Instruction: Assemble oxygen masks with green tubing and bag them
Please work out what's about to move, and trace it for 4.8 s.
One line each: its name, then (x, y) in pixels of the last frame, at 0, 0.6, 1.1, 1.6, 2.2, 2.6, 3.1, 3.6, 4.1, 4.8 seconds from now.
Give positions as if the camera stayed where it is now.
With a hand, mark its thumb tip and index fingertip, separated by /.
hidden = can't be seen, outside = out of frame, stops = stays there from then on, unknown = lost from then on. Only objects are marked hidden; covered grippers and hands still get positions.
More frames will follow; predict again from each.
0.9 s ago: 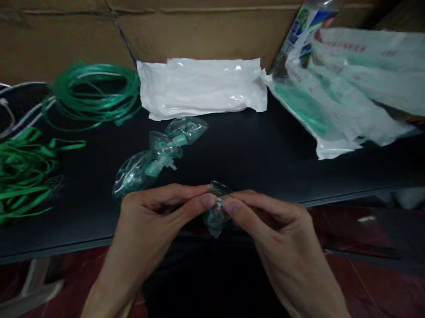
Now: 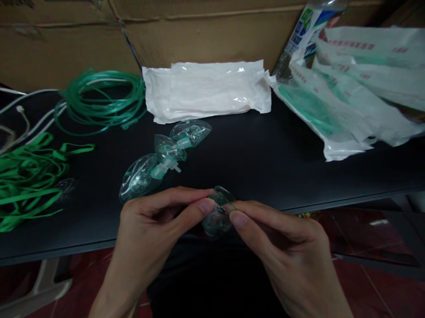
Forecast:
left hand: (209, 201)/(211, 195) (211, 204)/(214, 199) (212, 200)/(213, 193) (212, 202)/(213, 198) (214, 203)/(214, 196) (213, 202)/(213, 192) (214, 201)/(212, 192) (207, 201)/(204, 191) (205, 216)/(207, 202) (212, 225)/(214, 221)
right hand: (226, 214)/(223, 203) (226, 209)/(222, 197) (225, 212)/(222, 206) (231, 216)/(224, 218) (226, 208)/(215, 205) (224, 209)/(216, 201) (220, 209)/(210, 195) (222, 210)/(210, 205) (215, 226)/(215, 217) (223, 244)/(216, 244)

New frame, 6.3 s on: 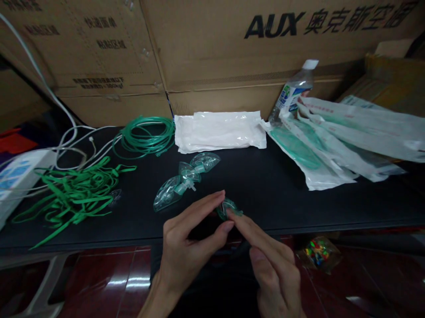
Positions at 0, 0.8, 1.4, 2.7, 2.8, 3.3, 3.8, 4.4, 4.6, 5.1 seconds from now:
clear green oxygen mask: (228, 209) (230, 197) (230, 197) (239, 205) (241, 203) (236, 192) (238, 190) (257, 192) (253, 187) hidden
left hand: (226, 221)/(229, 199) (225, 208)/(231, 192) (225, 201)/(231, 188) (226, 213)/(230, 210) (226, 212)/(221, 187) (238, 211)/(224, 178) (232, 203)/(226, 183) (155, 144)/(164, 146) (159, 129)/(158, 128) (155, 126)/(156, 128)
right hand: (246, 247)/(232, 217) (237, 212)/(228, 200) (237, 207)/(230, 199) (250, 206)/(239, 205) (254, 205)/(241, 199) (245, 205)/(243, 192) (241, 206)/(240, 190) (255, 201)/(249, 181) (247, 192)/(249, 173) (200, 141)/(196, 150)

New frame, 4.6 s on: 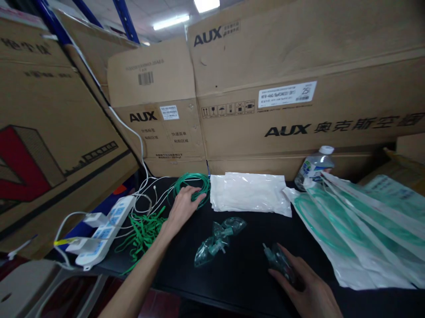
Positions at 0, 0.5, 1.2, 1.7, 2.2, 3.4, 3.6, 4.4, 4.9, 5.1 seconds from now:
clear green oxygen mask: (279, 262) hidden hidden hidden hidden hidden hidden (289, 265) stops
coil of green tubing: (192, 188) (192, 187) (189, 179) (189, 177) (190, 175) (240, 216) (249, 227) (239, 251) (250, 258) (249, 259)
left hand: (203, 194)/(202, 190) (199, 185)/(199, 186) (173, 185)/(159, 186) (172, 185)/(165, 181) (174, 175)/(183, 187) (214, 221)/(224, 240) (218, 235)/(230, 231) (227, 264)/(228, 251) (235, 256)/(237, 251) (236, 254)/(235, 248)
right hand: (273, 268)/(275, 245) (234, 222)/(230, 222) (192, 175)/(193, 174) (192, 168)/(193, 167) (192, 163)/(192, 162) (283, 236)/(256, 220) (285, 251)/(270, 245) (270, 277)/(258, 274) (274, 262)/(265, 262) (272, 263)/(265, 265)

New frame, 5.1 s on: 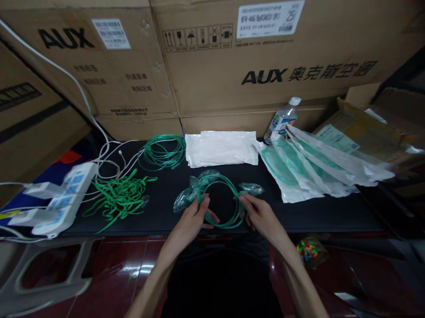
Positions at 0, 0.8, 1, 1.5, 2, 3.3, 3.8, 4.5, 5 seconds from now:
clear green oxygen mask: (251, 189) (252, 186) (251, 186) (260, 186) (242, 185) (240, 184) (239, 186) (239, 188) (239, 190)
coil of green tubing: (221, 201) (222, 205) (225, 205) (231, 204) (231, 203) (230, 204) stops
left hand: (210, 197)/(210, 195) (209, 207)/(202, 201) (211, 205)/(203, 197) (216, 201)/(210, 192) (216, 201)/(215, 187) (222, 204)/(226, 196) (223, 205)/(226, 202) stops
right hand: (238, 198)/(233, 202) (252, 191)/(260, 181) (250, 190)/(254, 189) (250, 194)/(255, 197) (235, 193)/(236, 183) (236, 195)/(240, 185) (234, 199)/(240, 186) (233, 200)/(239, 186) (231, 202)/(237, 188)

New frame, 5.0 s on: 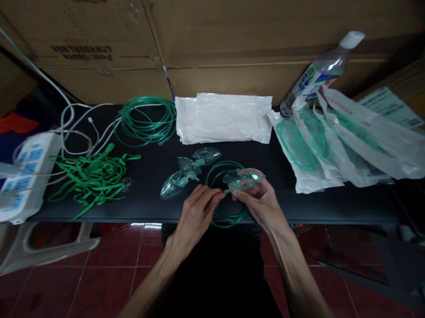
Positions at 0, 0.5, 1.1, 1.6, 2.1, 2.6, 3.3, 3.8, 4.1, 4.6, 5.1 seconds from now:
clear green oxygen mask: (244, 179) (242, 180) (244, 176) (242, 177) (244, 176) (246, 176) (233, 168) (228, 167) (242, 168) (248, 162) (306, 165)
coil of green tubing: (227, 194) (226, 194) (228, 195) (228, 195) (228, 195) (228, 198) (231, 197) (238, 194) (242, 196) (252, 192) (259, 171)
left hand: (222, 196)/(225, 194) (224, 200)/(226, 194) (222, 193)/(226, 199) (222, 194)/(224, 191) (225, 197)/(225, 191) (228, 199)/(231, 198) (214, 207)/(201, 187) (214, 194)/(215, 182) (222, 191)/(222, 175) (231, 182)/(231, 177) (272, 163)/(281, 161)
right hand: (232, 193)/(241, 174) (232, 195)/(240, 175) (234, 191)/(239, 174) (230, 191)/(238, 178) (234, 192)/(240, 178) (237, 191)/(241, 180) (244, 182)/(250, 165) (277, 197)/(272, 193) (259, 193)/(255, 190) (276, 183)/(274, 179) (307, 183)/(349, 135)

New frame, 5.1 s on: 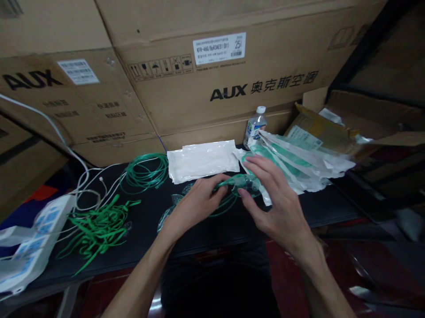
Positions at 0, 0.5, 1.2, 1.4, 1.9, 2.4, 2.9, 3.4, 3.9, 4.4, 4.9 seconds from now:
clear green oxygen mask: (248, 184) (271, 214) (250, 227) (246, 237) (239, 236) (258, 219) (252, 216) (268, 224) (279, 241) (331, 266) (316, 275)
coil of green tubing: (222, 193) (221, 198) (228, 204) (227, 208) (226, 195) (237, 195) (231, 192) (232, 204) (235, 222) (257, 221) (251, 229)
empty white packaging pouch: (204, 160) (204, 160) (204, 160) (204, 160) (204, 160) (204, 160) (204, 160) (206, 160) (204, 155) (207, 159) (215, 175)
left hand: (228, 187)/(235, 184) (222, 163)/(217, 160) (215, 185)/(210, 198) (218, 180)/(221, 191) (203, 186)/(207, 189) (230, 204)/(234, 206) (238, 210)/(239, 209) (183, 158)/(182, 162) (181, 143)/(179, 149) (193, 170)/(189, 178) (211, 215)/(234, 223)
right hand: (241, 194)/(240, 167) (244, 191)/(232, 190) (242, 198)/(241, 203) (239, 208)/(240, 216) (244, 210)/(239, 202) (259, 194)/(255, 194) (249, 195)/(247, 192) (260, 197)/(249, 192) (271, 212)/(259, 211) (305, 219)/(297, 208) (296, 230)/(278, 209)

